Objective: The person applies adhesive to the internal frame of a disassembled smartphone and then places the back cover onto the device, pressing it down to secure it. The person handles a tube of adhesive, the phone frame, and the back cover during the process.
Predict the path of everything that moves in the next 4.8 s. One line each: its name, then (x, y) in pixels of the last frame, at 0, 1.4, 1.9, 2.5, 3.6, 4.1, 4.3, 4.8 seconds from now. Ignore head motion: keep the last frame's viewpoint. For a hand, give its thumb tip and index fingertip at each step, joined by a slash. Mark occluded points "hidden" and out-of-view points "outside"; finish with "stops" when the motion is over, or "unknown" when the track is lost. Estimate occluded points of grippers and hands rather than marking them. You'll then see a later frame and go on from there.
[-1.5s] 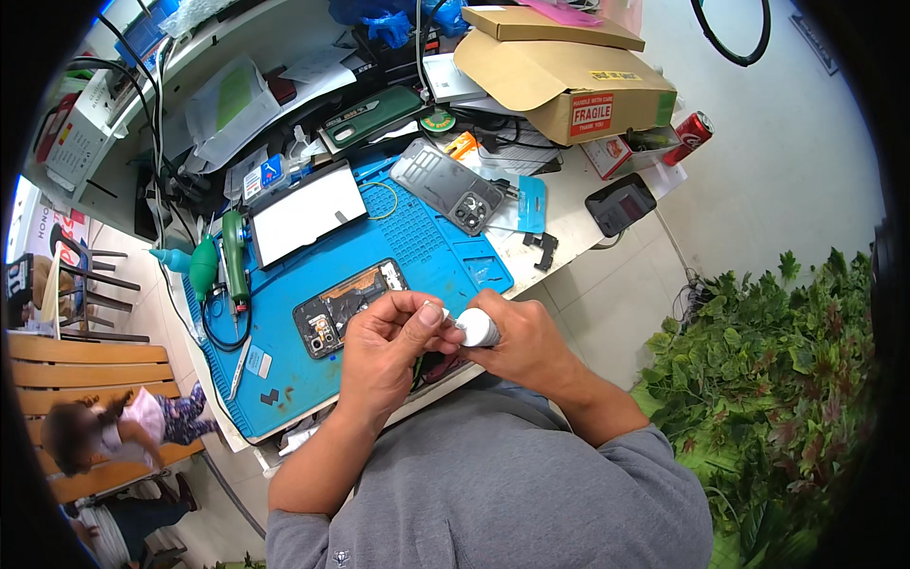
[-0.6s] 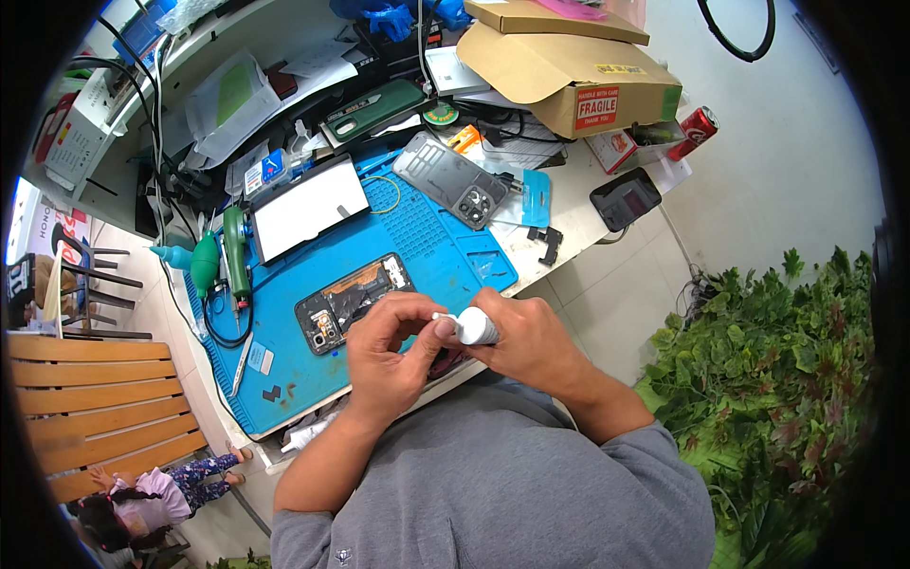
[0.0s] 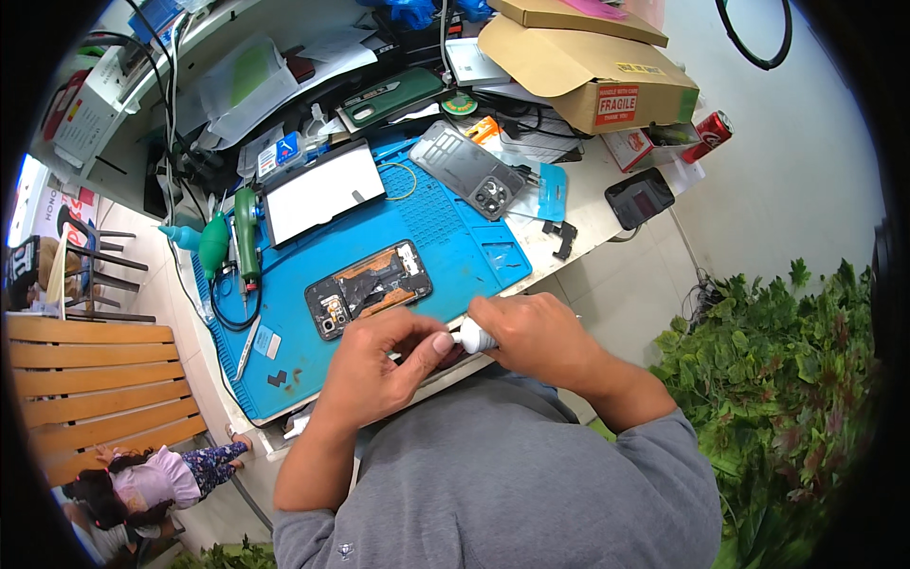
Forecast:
white adhesive tube: (476, 336) (416, 382) (412, 391) (391, 390) (392, 382) stops
dark gray phone back cover: (466, 169) (466, 169) (466, 169) (466, 169) (460, 158) (439, 158) (432, 227) (362, 269)
small white tube cap: (454, 337) (394, 391) (394, 395) (345, 411) hidden hidden hidden hidden
left hand: (443, 345)/(443, 336) (394, 402)/(389, 390) (395, 401)/(389, 394) (349, 417)/(341, 409) (341, 400)/(331, 390) (395, 330)/(380, 269) (412, 301)/(432, 197) (412, 315)/(349, 194)
right hand: (484, 338)/(485, 318) (433, 371)/(430, 361) (425, 394)/(421, 370) (510, 275)/(513, 274) (507, 166)/(510, 157) (517, 182)/(514, 167) (483, 232)/(480, 211) (448, 286)/(445, 214)

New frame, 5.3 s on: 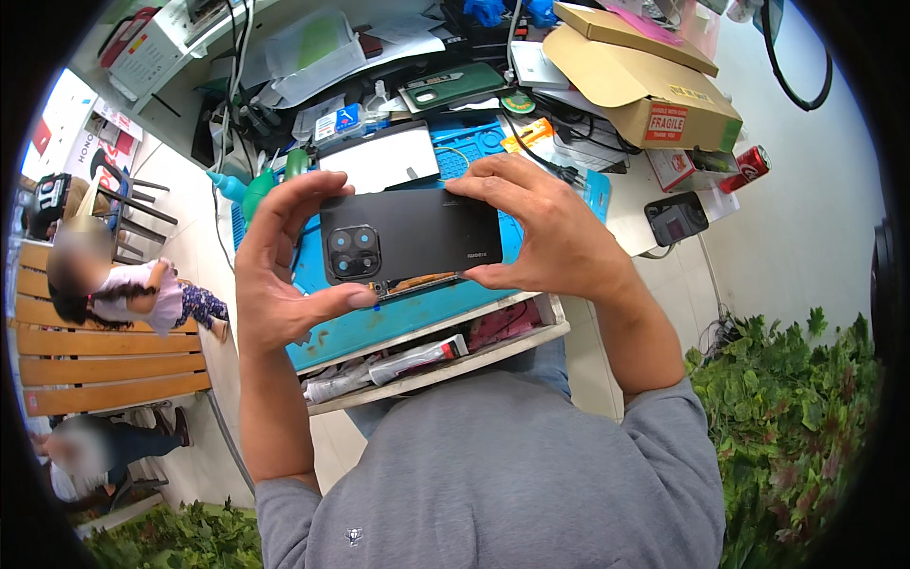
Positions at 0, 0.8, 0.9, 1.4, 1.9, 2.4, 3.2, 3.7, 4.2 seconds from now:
dark gray phone back cover: (411, 235) (380, 219) (324, 178) (353, 258) (315, 241) (275, 243) (377, 261) (408, 263) (408, 264)
left hand: (375, 299)/(327, 175) (347, 272)/(331, 191) (306, 246)/(271, 174) (313, 316)/(301, 241) (300, 303)/(267, 234) (277, 300)/(245, 254) (361, 309)/(329, 229) (390, 303)/(376, 228) (393, 302)/(377, 230)
right hand: (476, 263)/(449, 184) (452, 235)/(429, 142) (472, 210)/(467, 117) (500, 266)/(500, 217) (476, 289)/(449, 206) (476, 277)/(437, 208) (488, 276)/(459, 197) (489, 282)/(460, 214) (486, 280)/(459, 218)

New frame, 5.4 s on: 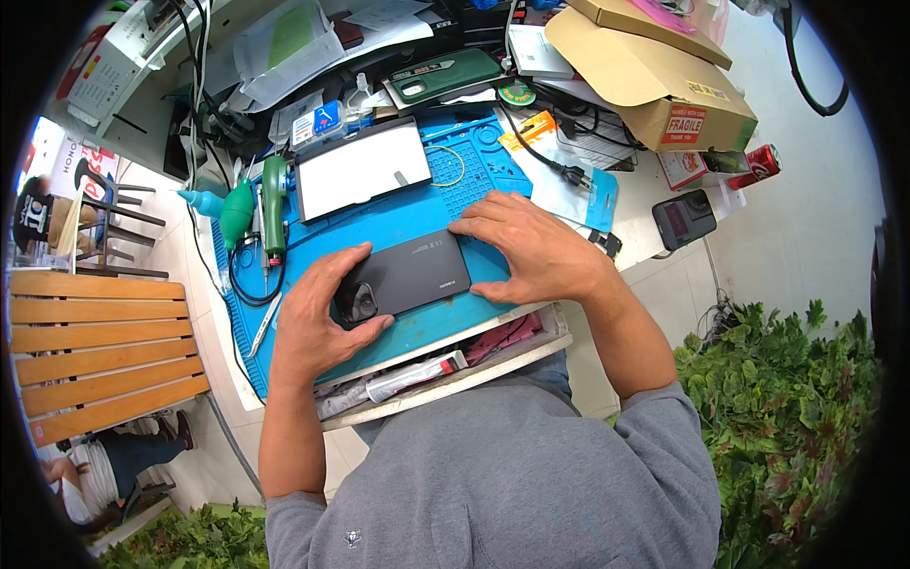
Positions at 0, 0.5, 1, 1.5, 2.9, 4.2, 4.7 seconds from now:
left hand: (385, 323)/(365, 247) (385, 320)/(369, 249) (382, 325)/(367, 245) (386, 326)/(367, 238) (356, 329)/(332, 246) (384, 345)/(363, 278) (380, 391)/(361, 345)
right hand: (480, 284)/(457, 228) (479, 291)/(453, 229) (472, 287)/(452, 235) (472, 293)/(457, 243) (465, 297)/(433, 246) (390, 320)/(366, 266) unknown

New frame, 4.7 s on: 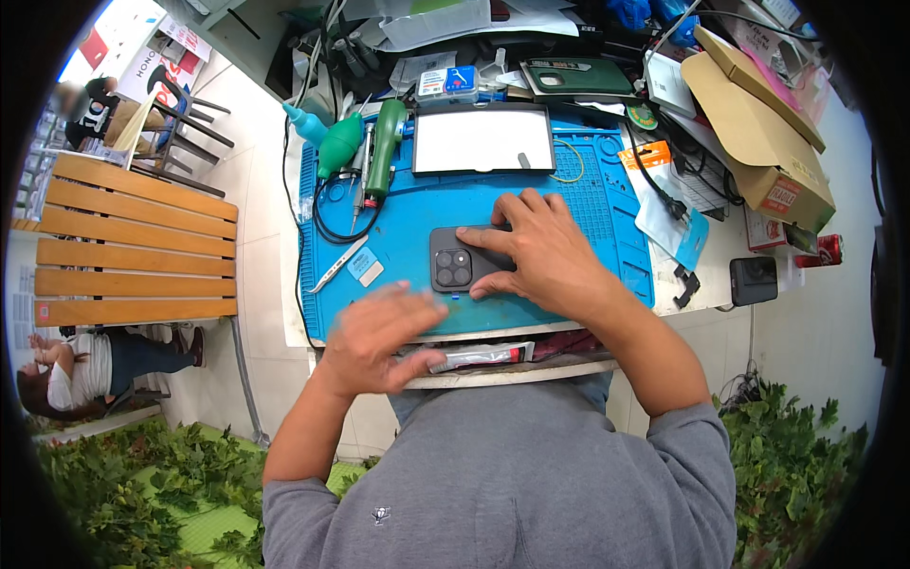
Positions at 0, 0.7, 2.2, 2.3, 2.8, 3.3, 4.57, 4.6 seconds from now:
left hand: (444, 362)/(439, 311) (508, 351)/(474, 240) (507, 344)/(466, 206) (485, 348)/(440, 213) (481, 399)/(465, 281) (480, 397)/(487, 282) (558, 380)/(550, 250) (567, 381)/(560, 252)

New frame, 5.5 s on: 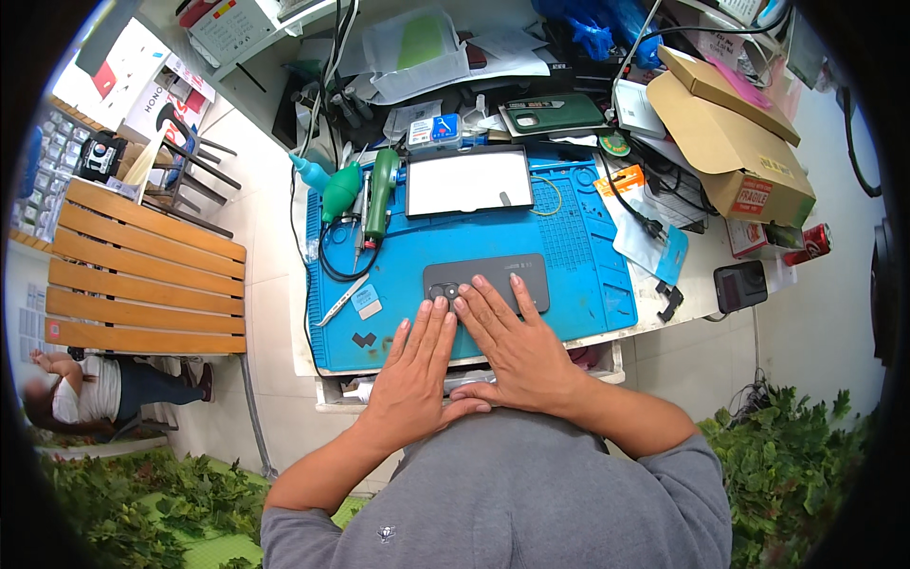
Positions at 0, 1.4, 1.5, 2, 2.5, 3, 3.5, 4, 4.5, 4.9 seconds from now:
left hand: (486, 410)/(447, 315) (452, 365)/(452, 321) (459, 364)/(461, 314) (490, 377)/(486, 308) (483, 371)/(439, 290) (525, 345)/(491, 256) (535, 342)/(518, 254) (443, 338)/(425, 272) (441, 316)/(437, 274) (459, 315)/(451, 269)
right hand: (455, 394)/(461, 299) (492, 375)/(494, 314) (490, 370)/(493, 315) (522, 352)/(525, 311) (537, 301)/(542, 265) (532, 304)/(544, 270) (538, 305)/(535, 271) (510, 306)/(510, 261) stops

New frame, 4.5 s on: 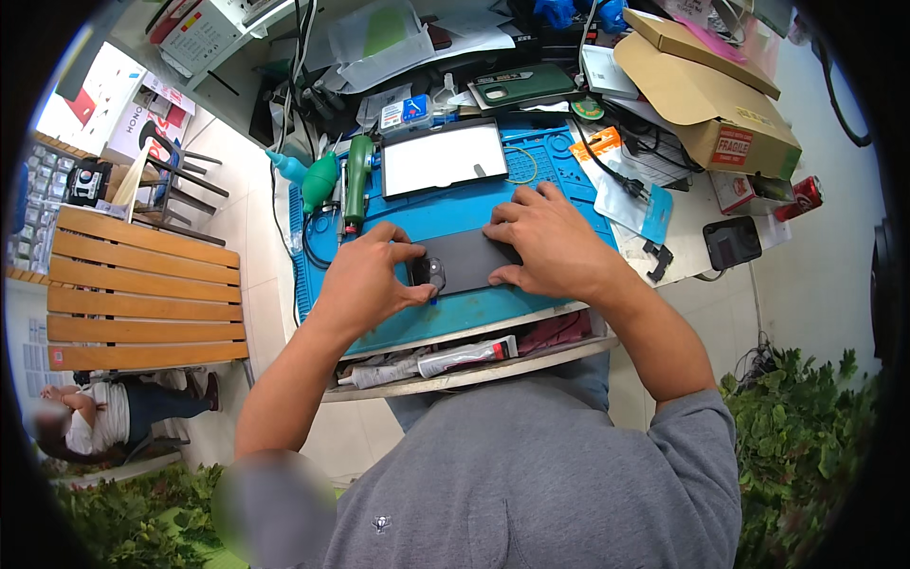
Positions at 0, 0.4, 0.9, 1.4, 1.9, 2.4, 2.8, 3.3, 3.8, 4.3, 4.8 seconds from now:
left hand: (428, 295)/(420, 254) (445, 292)/(433, 247) (422, 298)/(429, 243) (421, 297)/(421, 242) (421, 306)/(414, 282) (416, 320)/(418, 296) (415, 323)/(419, 298) (440, 326)/(447, 280) (504, 342)/(510, 274) (504, 351)/(526, 306) (473, 356)/(478, 337)
right hand: (498, 281)/(495, 237) (498, 281)/(495, 238) (475, 288)/(446, 284) (478, 295)/(446, 287) (477, 316)/(456, 283) (480, 325)/(462, 286) (492, 324)/(471, 289) (516, 317)/(494, 285) (549, 299)/(533, 277) (583, 291)/(585, 286) (732, 274)/(730, 263)

